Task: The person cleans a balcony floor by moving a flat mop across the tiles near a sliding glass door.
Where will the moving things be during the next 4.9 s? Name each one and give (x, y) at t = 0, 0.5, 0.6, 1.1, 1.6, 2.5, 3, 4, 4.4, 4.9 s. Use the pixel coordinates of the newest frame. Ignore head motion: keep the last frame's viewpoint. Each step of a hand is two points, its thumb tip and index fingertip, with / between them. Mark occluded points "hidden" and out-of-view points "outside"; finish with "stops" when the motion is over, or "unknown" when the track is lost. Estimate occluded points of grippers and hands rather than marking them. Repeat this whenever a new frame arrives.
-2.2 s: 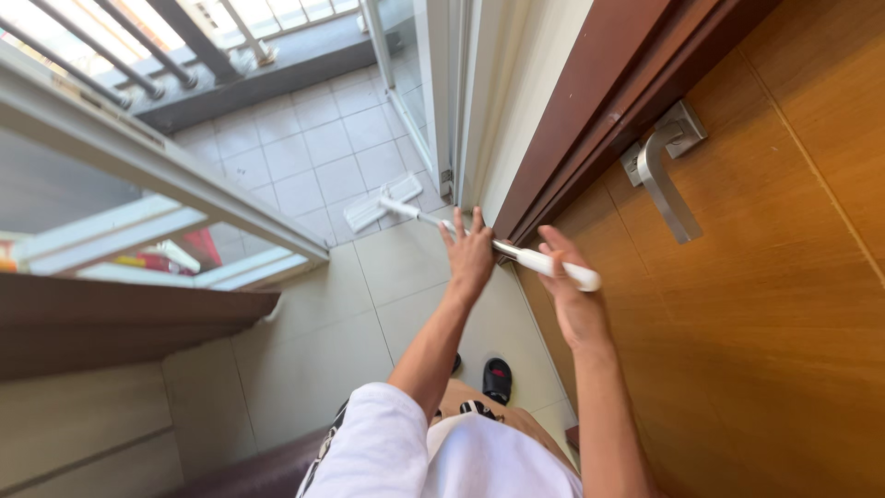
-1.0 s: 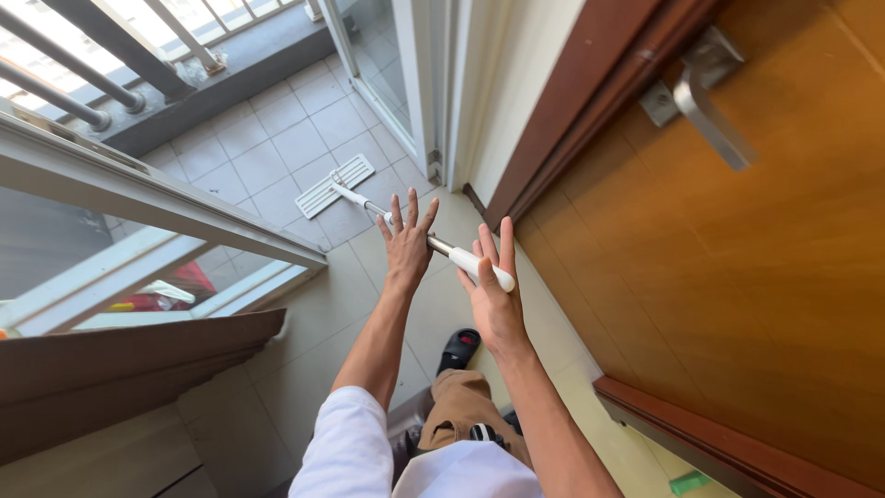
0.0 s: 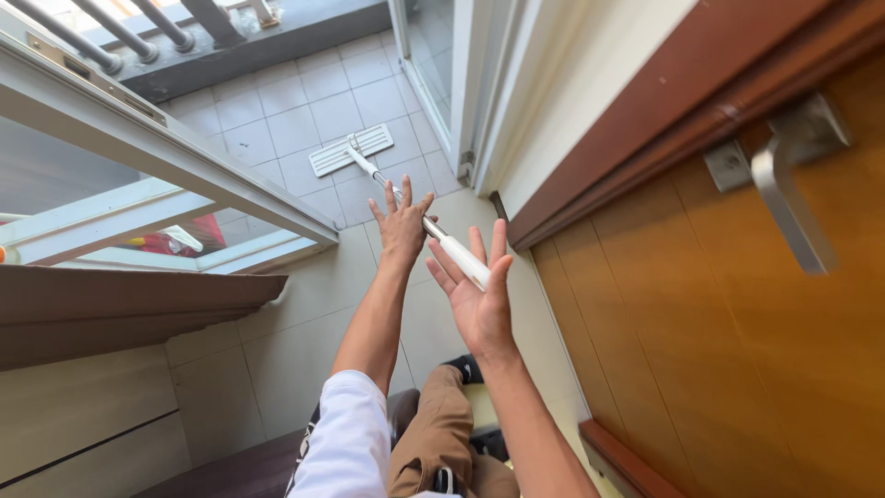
white flat mop with metal pole: (390, 188) (394, 209) (408, 227) (429, 265) (374, 182) (415, 281) (369, 200) (388, 280) (352, 211) (350, 178)
left hand: (435, 220)/(432, 194) (441, 227)/(432, 205) (452, 243)/(446, 219) (472, 265)/(468, 245) (420, 197)/(415, 182) (446, 279)/(455, 252) (408, 216)/(414, 192) (432, 265)/(436, 248) (400, 216)/(404, 195) (403, 193)/(399, 175)
right hand: (514, 257)/(505, 221) (527, 272)/(509, 230) (549, 302)/(527, 250) (591, 356)/(571, 291) (474, 220)/(484, 187) (554, 381)/(552, 308) (463, 244)/(483, 201) (496, 358)/(510, 284) (433, 258)/(460, 204) (414, 219)/(441, 176)

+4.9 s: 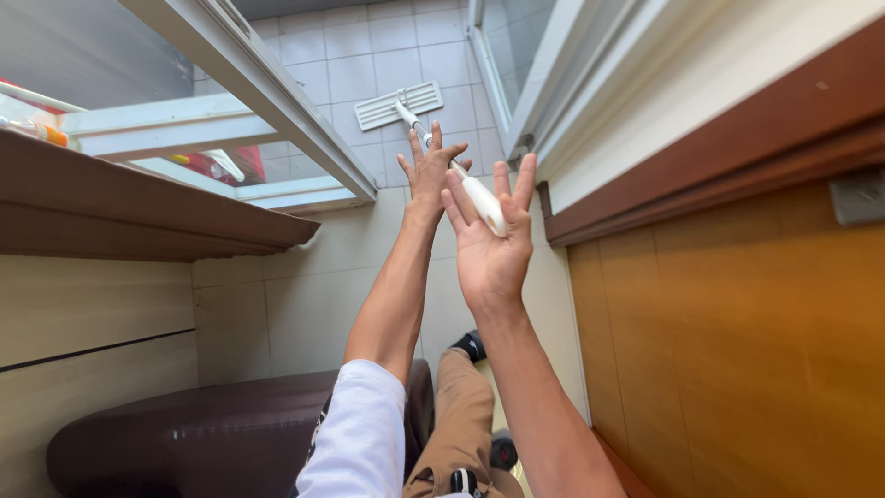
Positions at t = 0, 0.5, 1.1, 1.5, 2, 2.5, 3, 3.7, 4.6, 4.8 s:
white flat mop with metal pole: (427, 140) (518, 258) (525, 158) (509, 60) (498, 36) (494, 43) (493, 60) (487, 68) (464, 83) (457, 76)
left hand: (468, 166)/(467, 146) (562, 260)/(561, 236) (551, 173)/(551, 157) (542, 98)/(539, 85) (523, 89)/(524, 73) (530, 95)/(527, 81) (528, 107)/(526, 104) (525, 113)/(516, 111) (509, 130)/(498, 122) (497, 130)/(489, 115)
right hand: (509, 196)/(535, 156) (677, 389)/(685, 305) (667, 207)/(671, 152) (639, 53)/(648, 24) (606, 37)/(617, 28) (631, 30)/(635, 16) (644, 49)/(628, 40) (628, 67)/(617, 55) (584, 80)/(593, 77) (556, 92)/(572, 80)

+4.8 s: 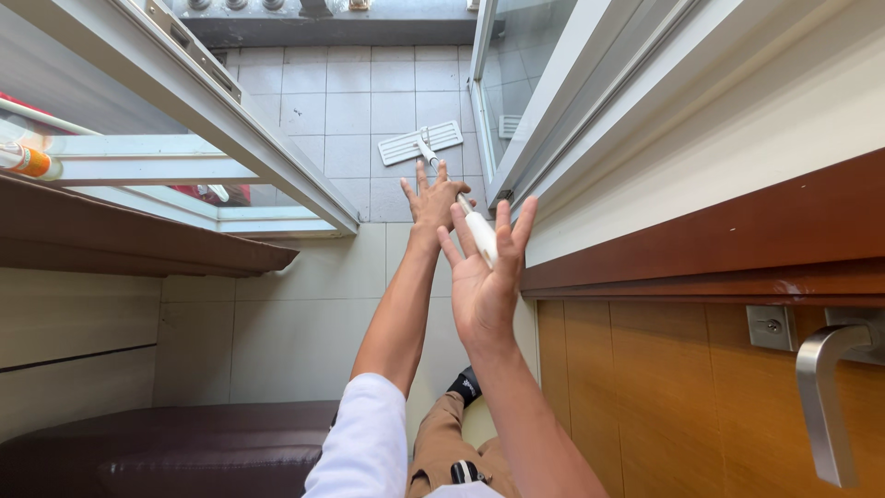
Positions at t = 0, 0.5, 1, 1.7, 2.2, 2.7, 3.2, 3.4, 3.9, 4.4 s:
white flat mop with metal pole: (436, 165) (445, 199) (445, 227) (423, 138) (426, 147) (430, 163) (431, 156) (435, 179) (439, 167) (442, 186)
left hand: (475, 206)/(469, 190) (462, 224)/(466, 206) (426, 264)/(457, 243) (412, 184)/(441, 167) (418, 190)/(442, 174) (420, 195)/(439, 177) (420, 192)/(440, 174) (442, 204)/(443, 185) (450, 194)/(451, 178) (454, 209)/(454, 192)
right hand: (509, 229)/(535, 200) (487, 305)/(529, 257) (490, 347)/(486, 300) (460, 227)/(458, 190) (468, 244)/(467, 205) (467, 256)/(467, 214) (467, 254)/(465, 210) (476, 286)/(474, 237) (480, 274)/(474, 229) (496, 304)/(487, 252)

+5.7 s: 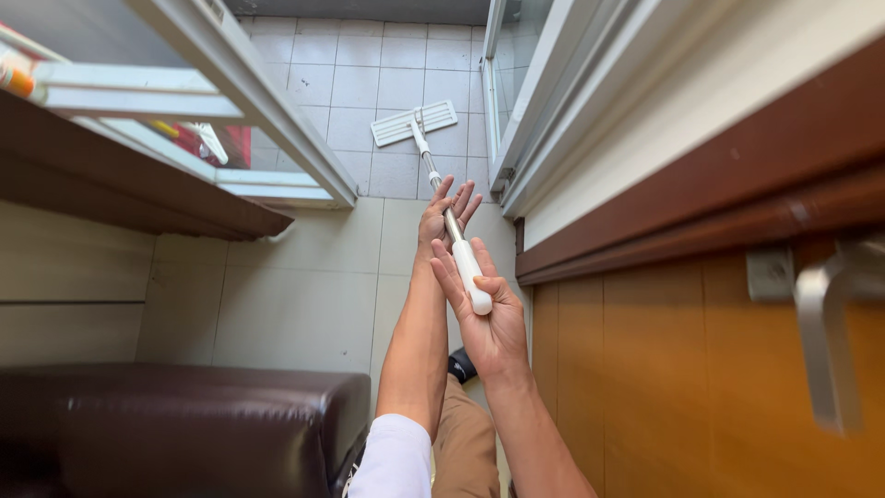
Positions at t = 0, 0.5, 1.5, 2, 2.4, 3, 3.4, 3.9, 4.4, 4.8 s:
white flat mop with metal pole: (434, 177) (439, 234) (432, 172) (463, 245) (461, 161) (460, 193) (457, 281) (459, 178) (460, 137) (458, 207)
left hand: (450, 200)/(450, 179) (459, 246)/(457, 221) (447, 201)/(444, 179) (479, 256)/(476, 229) (473, 190)/(472, 167) (471, 218)/(469, 194) (472, 283)/(468, 253) (469, 201)/(466, 179) (471, 174)/(466, 154) (472, 229)/(473, 208)
right hand: (479, 284)/(474, 235) (497, 371)/(489, 303) (474, 289)/(472, 239) (519, 403)/(516, 325) (506, 265)/(506, 218) (498, 317)/(501, 260) (506, 467)/(507, 373) (500, 291)/(502, 236) (501, 230)/(501, 189) (507, 337)/(509, 277)

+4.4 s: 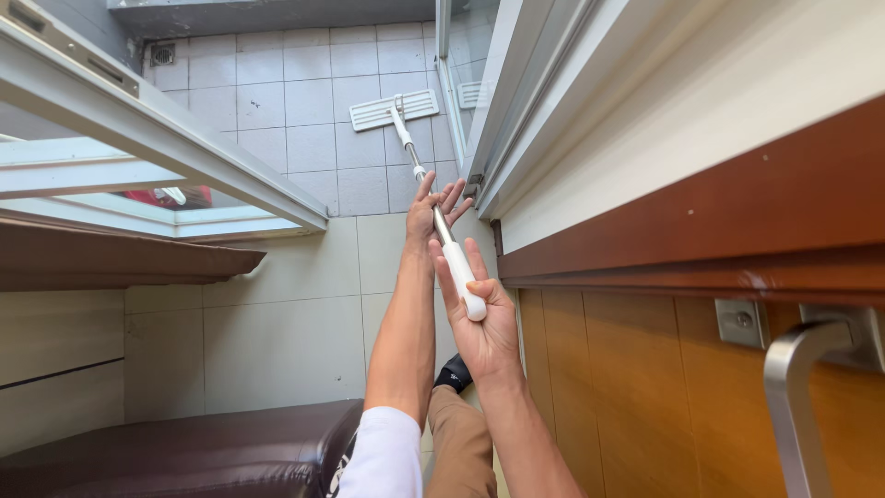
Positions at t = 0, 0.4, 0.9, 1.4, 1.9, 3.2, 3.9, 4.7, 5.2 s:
white flat mop with metal pole: (419, 172) (428, 250) (444, 375) (426, 345) (402, 249) (390, 351) (371, 229) (375, 388) (371, 341)
left hand: (438, 199)/(430, 175) (447, 258)/(446, 234) (475, 380)/(476, 363) (461, 350)/(473, 338) (440, 282)/(450, 273) (438, 355)/(448, 344) (418, 263)/(419, 247) (436, 377)/(438, 363) (427, 337)/(433, 328)
right hand: (472, 291)/(469, 233) (492, 408)/(488, 330) outside/(510, 458) (448, 483)/(463, 433) (415, 352)/(435, 325) (408, 481)/(424, 456) (371, 334)/(389, 314) outside/(417, 486) (400, 457)/(411, 435)

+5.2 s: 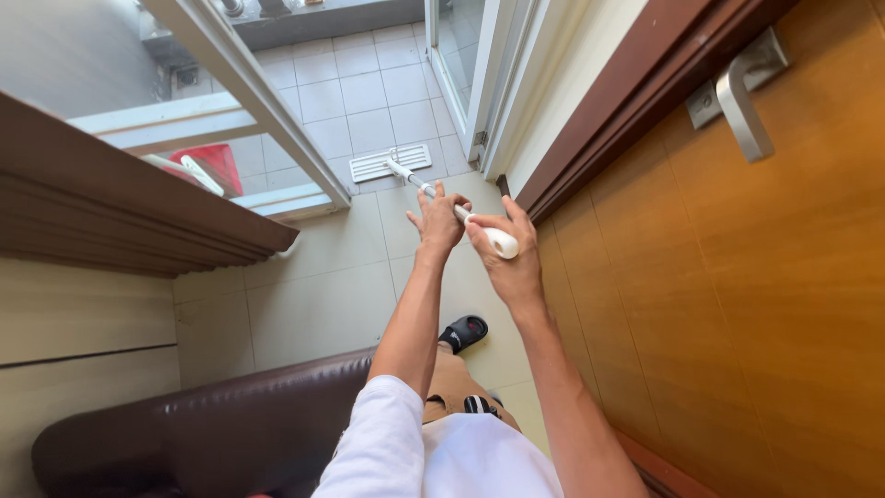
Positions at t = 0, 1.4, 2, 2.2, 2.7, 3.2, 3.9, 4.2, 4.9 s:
white flat mop with metal pole: (427, 190) (476, 129) (451, 115) (453, 116) (469, 158) (488, 203) (444, 136) (443, 123) (425, 112)
left hand: (466, 212)/(470, 206) (528, 162)/(527, 147) (487, 156)/(481, 150) (492, 158)/(481, 156) (517, 184)/(504, 188) (532, 235)/(518, 232) (484, 176)/(474, 179) (481, 179)/(472, 177) (476, 170)/(506, 167)
right hand: (470, 228)/(475, 218) (536, 142)/(534, 127) (481, 158)/(484, 152) (483, 162)/(487, 153) (526, 184)/(529, 180) (559, 256)/(562, 239) (507, 162)/(515, 146) (502, 158)/(516, 143) (529, 188)/(587, 183)

